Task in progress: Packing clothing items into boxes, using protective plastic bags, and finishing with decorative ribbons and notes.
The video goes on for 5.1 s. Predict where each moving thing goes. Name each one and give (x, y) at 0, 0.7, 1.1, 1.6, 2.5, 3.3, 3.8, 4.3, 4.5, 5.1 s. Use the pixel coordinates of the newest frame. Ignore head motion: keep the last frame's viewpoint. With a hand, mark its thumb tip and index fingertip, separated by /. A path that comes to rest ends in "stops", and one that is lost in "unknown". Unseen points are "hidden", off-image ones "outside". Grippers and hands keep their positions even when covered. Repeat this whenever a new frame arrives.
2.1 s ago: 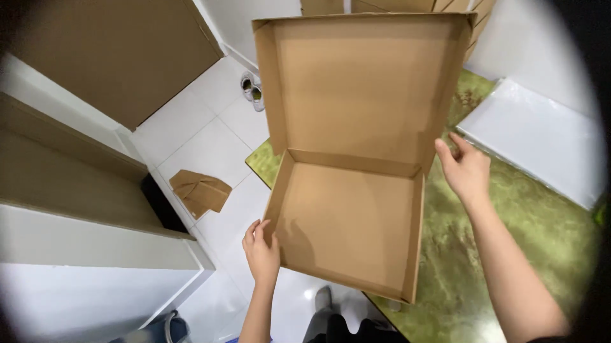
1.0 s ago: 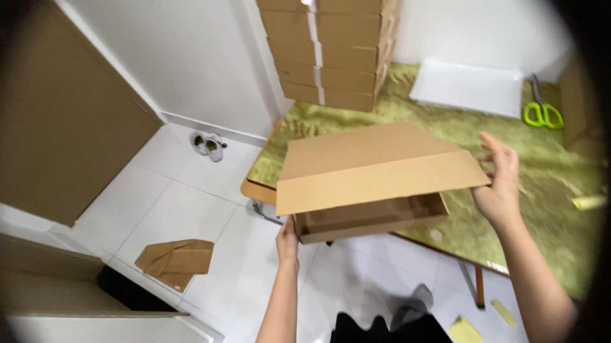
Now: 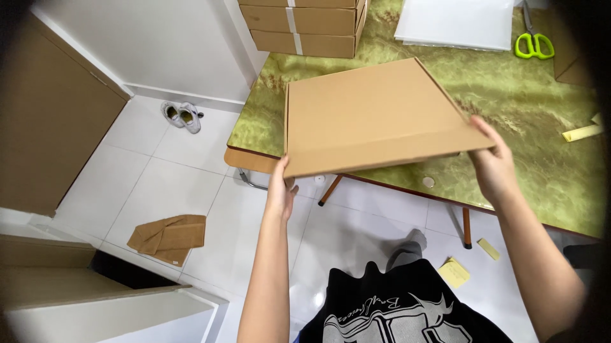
plain brown cardboard box: (370, 116) (416, 114) (410, 100) (417, 89) (454, 97) outside outside outside stops
left hand: (286, 159)/(290, 153) (276, 113)/(284, 96) (293, 103)/(293, 91) (311, 100)/(280, 80) (348, 79)/(332, 66) outside outside outside outside/(589, 6) (519, 60)/(500, 53)
right hand: (467, 142)/(473, 120) (566, 89)/(550, 68) (529, 72)/(525, 62) (520, 71)/(544, 43) (591, 85)/(607, 81) outside outside outside outside (590, 65)/(572, 75)

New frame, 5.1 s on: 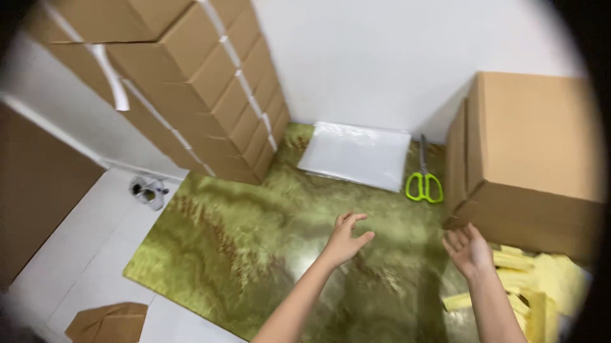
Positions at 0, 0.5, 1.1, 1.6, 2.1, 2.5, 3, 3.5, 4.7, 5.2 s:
brown cardboard gift box: (115, 17) (115, 17) (115, 17) outside outside outside (46, 251) (204, 261) (215, 256) (215, 256)
white ribbon: hidden outside outside outside outside outside (31, 244) (196, 257) (211, 250) (211, 250)
yellow handwritten note: hidden hidden outside outside outside outside (2, 222) (202, 231) (220, 224) (243, 213)
left hand: (373, 233)/(365, 216) (220, 177)/(222, 163) (73, 159)/(89, 142) (42, 150)/(60, 135) (27, 150)/(40, 136) outside outside (122, 274)/(144, 272) (214, 242)/(205, 225) (235, 248)/(230, 233)
right hand: (469, 222)/(462, 223) (278, 145)/(276, 140) (151, 32)/(175, 39) outside outside (16, 81)/(42, 59) (138, 214)/(137, 204) (296, 272)/(296, 255) (262, 218)/(269, 210) (278, 217)/(283, 212)

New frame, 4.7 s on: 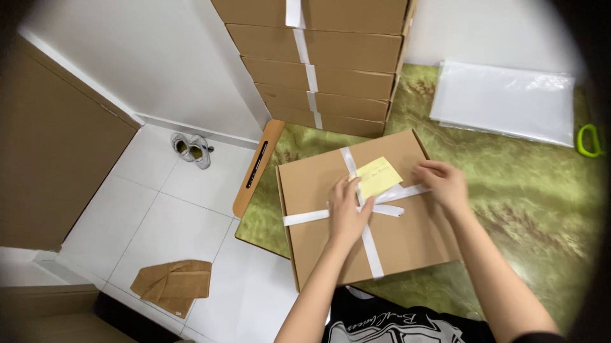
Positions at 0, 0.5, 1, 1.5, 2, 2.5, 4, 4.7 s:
yellow handwritten note: (378, 177) (431, 164) outside outside outside outside outside outside
left hand: (371, 198)/(358, 178) (406, 204)/(396, 187) outside outside outside outside outside outside
right hand: (414, 171)/(418, 163) (450, 170)/(454, 164) outside outside outside outside outside outside

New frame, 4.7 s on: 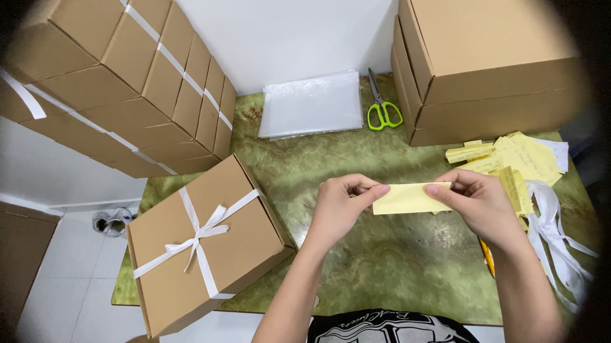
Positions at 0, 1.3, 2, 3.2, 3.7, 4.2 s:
yellow handwritten note: (411, 198) (419, 216) (402, 216) (425, 236) (515, 263) (509, 253)
left hand: (387, 188)/(384, 196) (405, 199)/(395, 211) (397, 201)/(393, 205) (405, 228)/(403, 225) (448, 257)/(449, 253) (399, 248)/(400, 243)
right hand: (427, 190)/(430, 194) (416, 202)/(418, 208) (412, 204)/(412, 210) (445, 227)/(444, 226) (541, 282)/(548, 273) (513, 265)/(532, 254)

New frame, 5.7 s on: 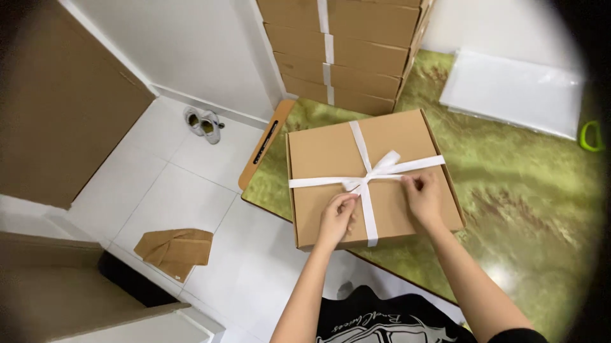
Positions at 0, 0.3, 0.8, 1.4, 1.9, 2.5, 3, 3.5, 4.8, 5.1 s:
white ribbon: (367, 180) (366, 177) (368, 180) (356, 192) (373, 190) (410, 183) (434, 174) (410, 165) (404, 165) (377, 178)
left hand: (354, 203)/(358, 199) (291, 193)/(295, 186) (327, 209)/(327, 200) (370, 199)/(371, 196) (390, 219)/(392, 204) (418, 223)/(419, 221) (471, 170)/(467, 169) (388, 149)/(394, 148) (351, 152)/(352, 153) (325, 135)/(326, 136)
right hand: (406, 179)/(410, 183) (494, 187)/(490, 191) (365, 212)/(378, 208) (381, 238)/(378, 232) (383, 209)/(382, 201) (446, 163)/(435, 166) (470, 237)/(463, 232) (601, 207)/(592, 196) (351, 165)/(356, 164) (368, 171)/(373, 176)

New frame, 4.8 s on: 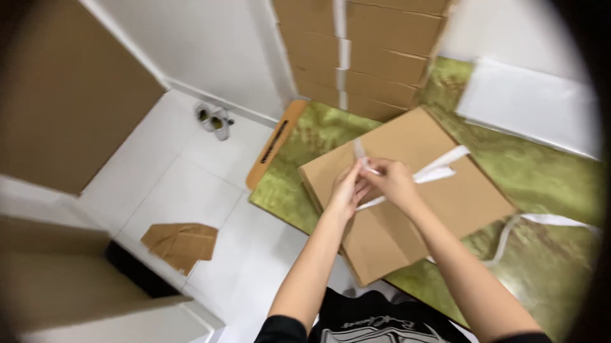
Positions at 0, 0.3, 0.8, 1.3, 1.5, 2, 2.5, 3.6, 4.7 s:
brown cardboard gift box: (406, 195) (406, 195) (406, 195) (406, 195) (406, 195) (407, 204) (452, 230) (590, 189) (471, 196)
white ribbon: (420, 175) (393, 188) (400, 191) (408, 186) (406, 179) (397, 184) (358, 169) (358, 173) (300, 283)
left hand: (365, 158)/(366, 159) (339, 140)/(340, 141) (290, 145)/(270, 134) (380, 207)/(379, 195) (367, 204)/(370, 201) (343, 210)/(338, 193) (322, 183)/(320, 175) (384, 195)/(381, 172) (281, 314)/(290, 312)
right hand: (364, 172)/(370, 171) (382, 180)/(387, 186) (424, 191)/(427, 192) (454, 229)/(460, 225) (455, 240)/(476, 240) (442, 227)/(434, 240) (527, 233)/(512, 227) outside (503, 223)/(472, 225)

